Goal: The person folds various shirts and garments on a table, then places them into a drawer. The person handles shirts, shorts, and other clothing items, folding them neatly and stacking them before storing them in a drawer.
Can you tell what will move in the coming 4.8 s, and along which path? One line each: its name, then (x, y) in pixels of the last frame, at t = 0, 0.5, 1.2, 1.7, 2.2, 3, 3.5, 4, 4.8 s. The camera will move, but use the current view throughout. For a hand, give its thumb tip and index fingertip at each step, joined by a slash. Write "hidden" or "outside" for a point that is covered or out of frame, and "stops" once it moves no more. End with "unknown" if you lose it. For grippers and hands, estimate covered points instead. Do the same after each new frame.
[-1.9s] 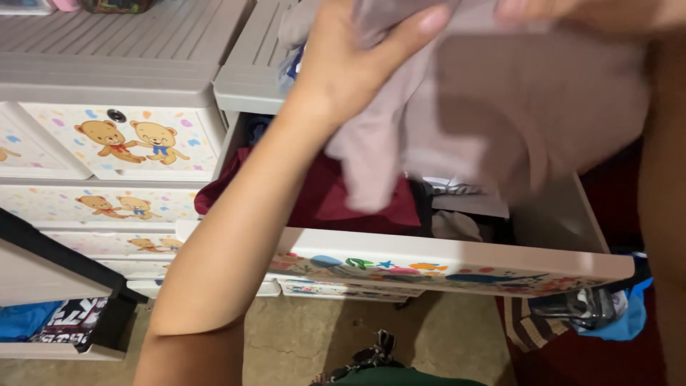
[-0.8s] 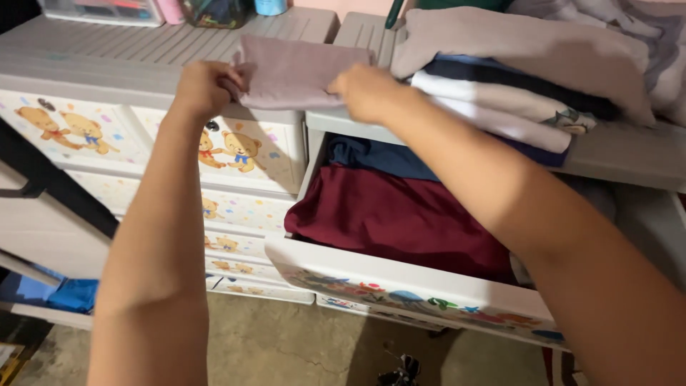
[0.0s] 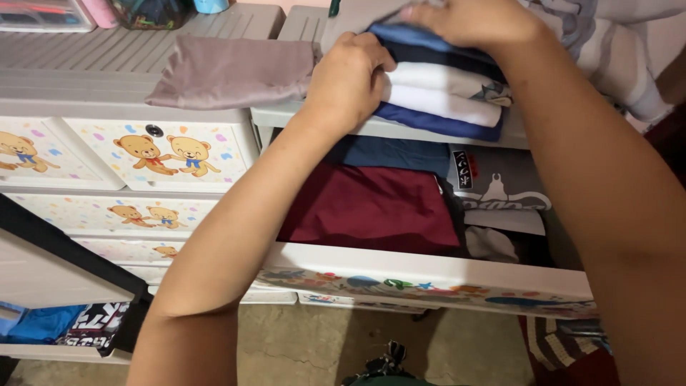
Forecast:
taupe shorts with logo patch: (370, 13) (402, 43) (463, 100) (507, 137) (588, 155) outside (668, 159) (474, 174) (506, 226)
blue and black folded shorts: (434, 48) hidden hidden (520, 209) (502, 176) (517, 198) (503, 237) (509, 235) (509, 235)
left hand: (377, 76)/(387, 69) (393, 95)/(414, 55) (453, 82)/(506, 87) (471, 121)/(532, 146) (459, 114)/(505, 142) (467, 205)/(468, 201) (482, 212)/(489, 176) (492, 147)/(532, 145) (438, 202)/(441, 148)

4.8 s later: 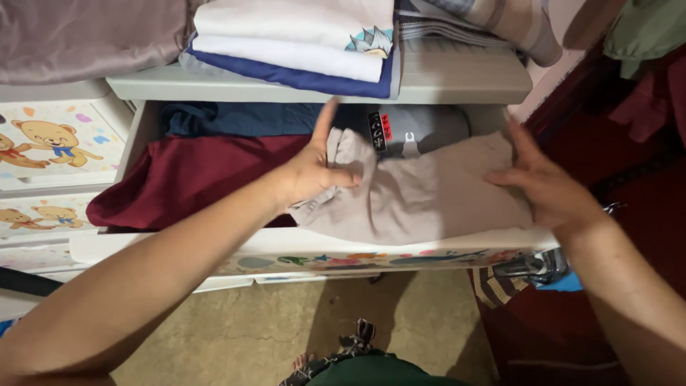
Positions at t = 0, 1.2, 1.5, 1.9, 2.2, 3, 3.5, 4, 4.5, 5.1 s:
taupe shorts with logo patch: (423, 193) (418, 141) (411, 147) (413, 139) (406, 139) stops
light grey-blue folded garment: (214, 73) (214, 73) (214, 73) (214, 73) (214, 73) (214, 73) (214, 73) (329, 75) (261, 173) (209, 58)
folded white shirts: (292, 38) (292, 38) (292, 38) (292, 38) (292, 38) (255, 16) outside outside outside (65, 20)
navy blue folded shirt: (295, 78) (295, 78) (295, 78) (295, 78) (295, 78) (293, 70) (295, 15) outside outside (99, 52)
left hand: (351, 176)/(350, 115) (404, 127)/(407, 102) (405, 158)/(381, 113) (380, 175)/(369, 152) (358, 150)/(338, 134) (318, 150)/(304, 115) (248, 69)/(263, 73) (251, 45)/(261, 63) (163, 133)/(212, 115) (87, 16)/outside
right hand: (494, 171)/(503, 116) (434, 116)/(439, 92) (438, 155)/(438, 141) (439, 147)/(435, 135) (356, 44)/outside (317, 59)/outside (324, 7)/outside unknown

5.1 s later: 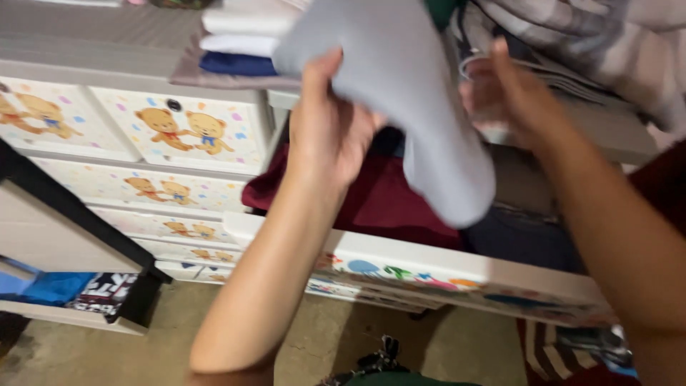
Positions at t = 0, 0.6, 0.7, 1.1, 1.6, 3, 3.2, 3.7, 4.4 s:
light grey-blue folded garment: (402, 91) (409, 135) (389, 164) (378, 182) (386, 187) hidden hidden hidden hidden
white drawer with sea creature print: (418, 270) (418, 270) (418, 270) (418, 270) (418, 260) (434, 168) stops
white drawer with sea creature print: hidden hidden hidden hidden hidden (397, 227) (394, 234) (394, 248) (396, 313)
left hand: (334, 52)/(368, 37) (340, 111)/(288, 59) (311, 147)/(291, 104) (352, 189)/(350, 165) (340, 212)/(328, 170) (386, 254)/(372, 237) (379, 246)/(375, 240) (380, 259)/(381, 255) (400, 346)/(400, 344)
right hand: (491, 50)/(459, 72) (466, 146)/(457, 133) (441, 163)/(437, 149) (432, 221)/(405, 163) (460, 239)/(461, 193) (474, 143)/(501, 124) (480, 135)/(495, 124) (480, 130)/(498, 123) (455, 139)/(474, 126)

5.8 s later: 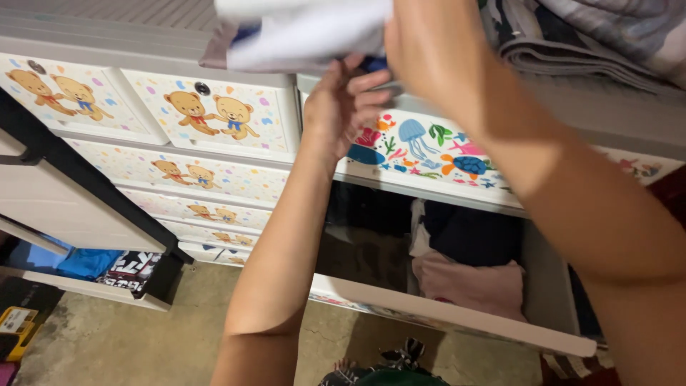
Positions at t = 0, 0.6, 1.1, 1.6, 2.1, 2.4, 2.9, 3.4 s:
mauve satin garment: (217, 51) (217, 51) (217, 51) (217, 51) (217, 51) (217, 51) (239, 63) (316, 69)
folded white shirts: (305, 30) (403, 181) (376, 250) (365, 252) stops
navy blue folded shirt: (364, 64) (364, 64) (364, 64) (364, 64) (364, 64) (303, 20) (293, 9) (314, 21)
left hand: (334, 65)/(363, 57) (345, 139)/(400, 135) (350, 238)/(329, 208) (333, 261)/(321, 218) (349, 148)/(336, 121) (316, 105)/(301, 80) (240, 71)/(219, 73) (265, 7)/(218, 12)
right hand: (397, 47)/(390, 21) (454, 192)/(440, 187) (410, 246)/(402, 250) (393, 265)/(404, 251) (360, 95)/(366, 58) (311, 64)/(304, 18) (275, 25)/(268, 18) (363, 0)/(413, 4)

